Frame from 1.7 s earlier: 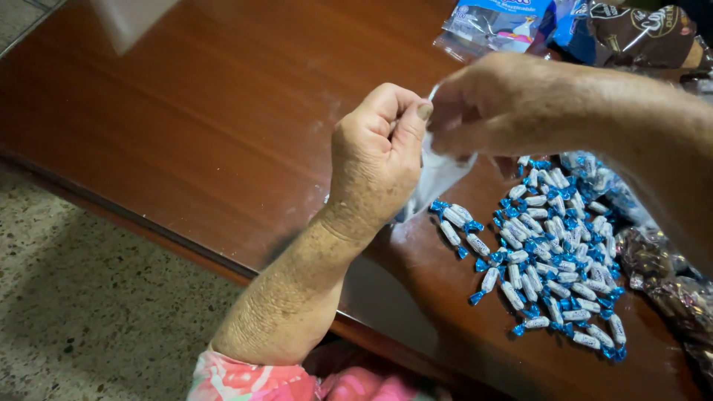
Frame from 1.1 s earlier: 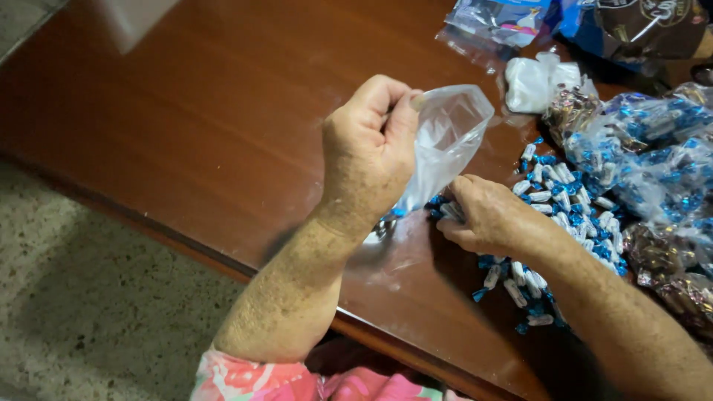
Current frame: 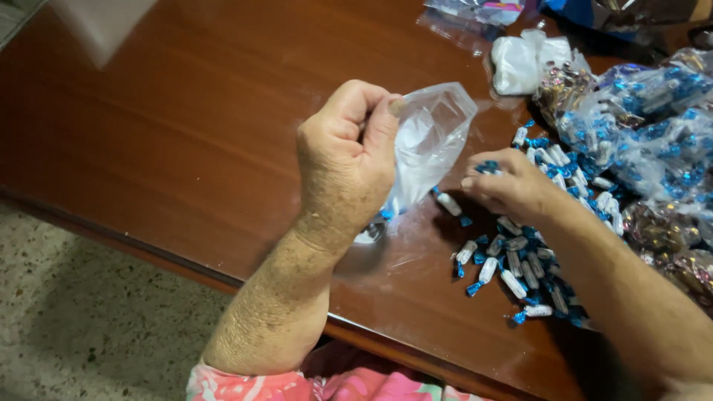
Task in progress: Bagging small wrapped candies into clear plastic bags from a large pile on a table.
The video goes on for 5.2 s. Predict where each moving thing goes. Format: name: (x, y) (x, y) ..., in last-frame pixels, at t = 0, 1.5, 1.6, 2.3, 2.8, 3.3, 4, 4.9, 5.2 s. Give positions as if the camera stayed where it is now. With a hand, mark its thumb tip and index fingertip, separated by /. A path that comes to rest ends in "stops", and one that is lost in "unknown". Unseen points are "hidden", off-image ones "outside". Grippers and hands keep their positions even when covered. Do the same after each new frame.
clear plastic bag of mint candies: (421, 150) (402, 200) (409, 185) (528, 317) (528, 284) (559, 235) (562, 226) (516, 238) (535, 218)
left hand: (395, 97)/(396, 117) (390, 98)/(389, 123) (382, 92)/(386, 119) (511, 262)/(508, 251) (529, 252)/(522, 249) (534, 198)/(527, 208) (545, 190)/(551, 196) (523, 198)/(506, 207) (544, 184)/(532, 194)
right hand: (457, 191)/(466, 195) (419, 163)/(448, 125) (412, 159)/(446, 129) (599, 252)/(573, 229) (550, 241)/(562, 251) (572, 180)/(567, 166) (546, 200)/(550, 193) (542, 192)/(532, 198) (534, 185)/(532, 187)

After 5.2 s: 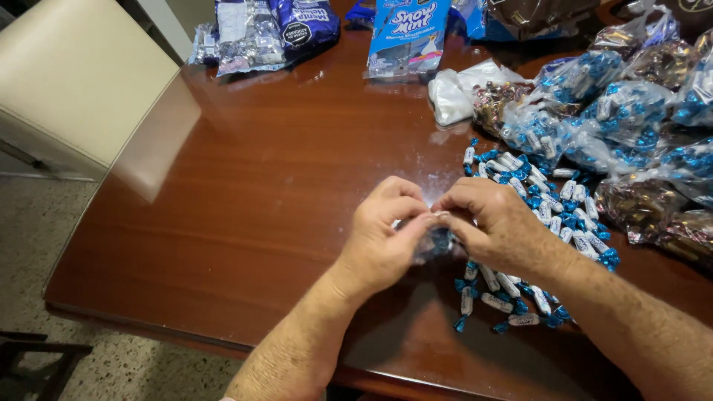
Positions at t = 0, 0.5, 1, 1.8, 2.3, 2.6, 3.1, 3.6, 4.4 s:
clear plastic bag of mint candies: (435, 243) (424, 244) (437, 227) outside outside stops
bunch of empty clear plastic bags: outside outside outside outside outside outside (427, 214) (418, 198) (421, 213)
pile of blue and white wrapped candies: (540, 223) (540, 223) (540, 223) (540, 223) (540, 223) (540, 223) (510, 249) (458, 247) (410, 241)
knotted bag of blue and white candies: (533, 130) (533, 130) (533, 130) (533, 130) (533, 130) (533, 130) (533, 130) (509, 146) (512, 143)
left hand: (433, 213)/(428, 223) (431, 217)/(433, 224) (422, 212)/(425, 216) (429, 222)/(428, 201) (441, 236)/(437, 224) (447, 253)/(442, 211) (415, 221)/(425, 231) (412, 214)/(421, 222) (391, 195)/(401, 209)
right hand: (441, 213)/(441, 214) (440, 216)/(438, 218) (447, 259)/(449, 192) outside outside outside (501, 199)/(534, 169) (518, 217)/(536, 177) (469, 274)/(474, 218)

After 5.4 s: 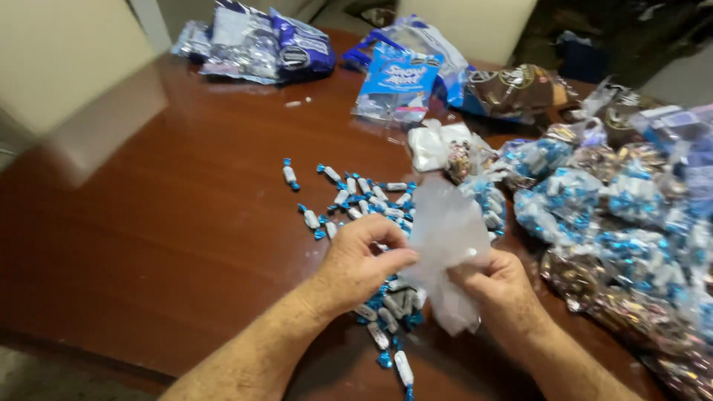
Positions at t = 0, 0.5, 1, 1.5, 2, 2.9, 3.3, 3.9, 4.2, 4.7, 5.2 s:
clear plastic bag for mint candies: hidden (383, 253) (318, 202) (388, 248) (394, 259) (429, 239) (407, 268) (420, 259) (412, 254) (418, 264) (410, 267)
bunch of empty clear plastic bags: (448, 245) (431, 276) (490, 248) outside hidden hidden hidden hidden hidden hidden hidden
left hand: (418, 260)/(404, 256) (341, 200)/(335, 209) (274, 167)/(272, 160) (386, 274)/(421, 255) (406, 263)/(398, 213) (408, 263)/(397, 266) (412, 279)/(405, 247) (386, 331)/(407, 338) (409, 327)/(406, 320) (378, 243)/(371, 240) (380, 247)/(389, 257)
right hand: (450, 271)/(443, 271) (452, 265)/(452, 245) (499, 242)/(490, 233) outside (398, 261)/(401, 277) (442, 228)/(452, 235) (424, 283)/(424, 264) (426, 242)/(439, 257) (413, 250)/(423, 270) (429, 238)/(431, 225) (427, 249)/(425, 252)

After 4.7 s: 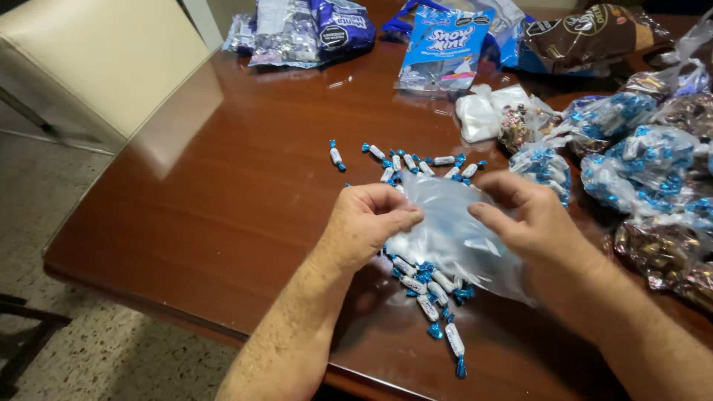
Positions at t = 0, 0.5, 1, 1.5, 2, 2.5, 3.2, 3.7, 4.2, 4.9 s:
clear plastic bag for mint candies: (462, 236) (450, 238) (287, 176) (305, 184) (367, 226) (383, 261) (379, 253) (358, 220) (372, 216) (374, 218)
handful of wrapped mint candies: hidden hidden (489, 235) (516, 200) (479, 215) (419, 227) hidden hidden hidden hidden
handful of wrapped mint candies: hidden hidden hidden hidden hidden hidden hidden hidden (510, 204) (524, 198)
left hand: (420, 215)/(413, 212) (419, 217)/(429, 228) (321, 168)/(329, 175) (341, 171)/(340, 189) (368, 183)/(374, 191) (400, 196)/(410, 206) (377, 191)/(383, 200) (337, 176)/(347, 184) (348, 174)/(355, 182) (357, 176)/(362, 185)
right hand: (474, 209)/(476, 196) (469, 219)/(467, 222) (494, 278)/(486, 225) (507, 211)/(501, 200) (479, 224)/(482, 214) (419, 238)/(404, 230) (410, 230)/(404, 224) (506, 188)/(486, 190) (519, 198)/(519, 195) (515, 199)/(512, 200)

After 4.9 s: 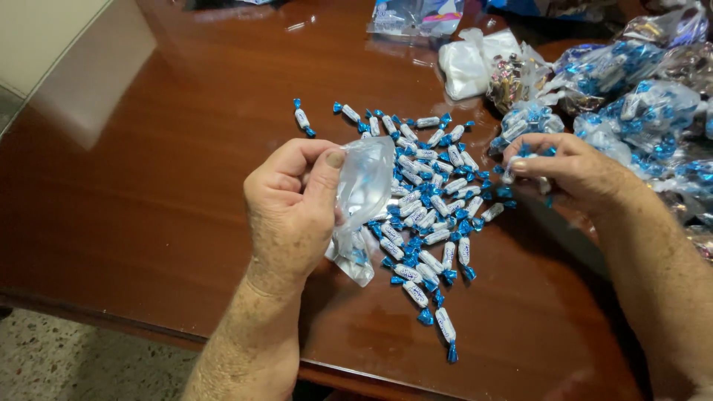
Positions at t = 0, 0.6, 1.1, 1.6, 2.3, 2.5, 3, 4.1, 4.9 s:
clear plastic bag for mint candies: (361, 203) (361, 206) (340, 246) (338, 214) (357, 210) (354, 210) (359, 222) (331, 214) (342, 205)
handful of wrapped mint candies: (521, 165) (491, 168) (352, 194) hidden hidden hidden hidden hidden hidden
handful of wrapped mint candies: hidden hidden hidden (465, 223) (519, 187) (477, 182) (513, 187) hidden hidden
left hand: (338, 151)/(343, 161) (343, 154)/(348, 163) (329, 157)/(339, 172) (311, 152)/(321, 166) (325, 145)/(332, 161) (329, 150)/(338, 164) (346, 161)/(351, 176) (303, 152)/(319, 159) (312, 147)/(325, 154)
right hand: (512, 167)/(507, 167) (490, 173)/(478, 165) (360, 203)/(354, 196) (467, 202)/(451, 195) (516, 202)/(512, 187) (489, 202)/(477, 179) (521, 206)/(511, 197) (373, 171)/(363, 151) (476, 148)/(460, 116)

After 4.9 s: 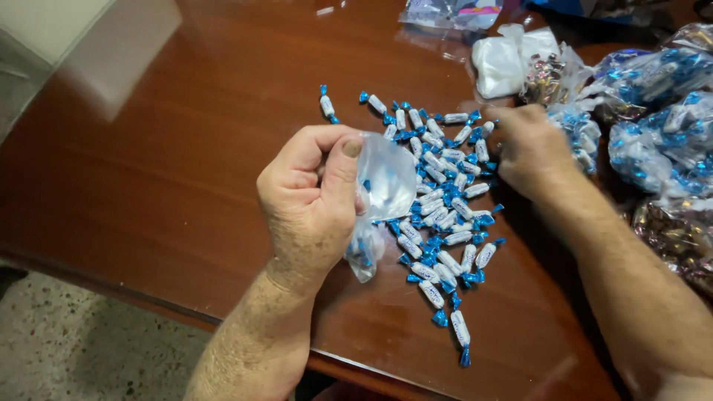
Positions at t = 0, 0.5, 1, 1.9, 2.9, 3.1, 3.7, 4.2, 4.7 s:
clear plastic bag for mint candies: (377, 200) (384, 200) (384, 209) (351, 210) (360, 195) (360, 191) (347, 232) (334, 231) (294, 210)
handful of wrapped mint candies: (486, 136) (488, 151) (489, 137) hidden hidden hidden hidden hidden hidden
handful of wrapped mint candies: hidden hidden hidden hidden (486, 89) (427, 94) (362, 167) hidden hidden
left hand: (352, 138)/(363, 146) (361, 142)/(368, 150) (365, 144)/(372, 152) (332, 128)/(340, 147) (332, 124)/(345, 133) (331, 122)/(347, 126) (332, 129)/(342, 146) (315, 133)/(322, 125) (249, 120)/(267, 117)
right hand: (505, 150)/(492, 116) (488, 149)/(494, 148) (494, 154)/(495, 153) (346, 101)/(334, 92) (477, 104)/(481, 97) (440, 104)/(439, 96) (371, 177)/(379, 174) (371, 196)/(374, 154) (366, 104)/(375, 91)

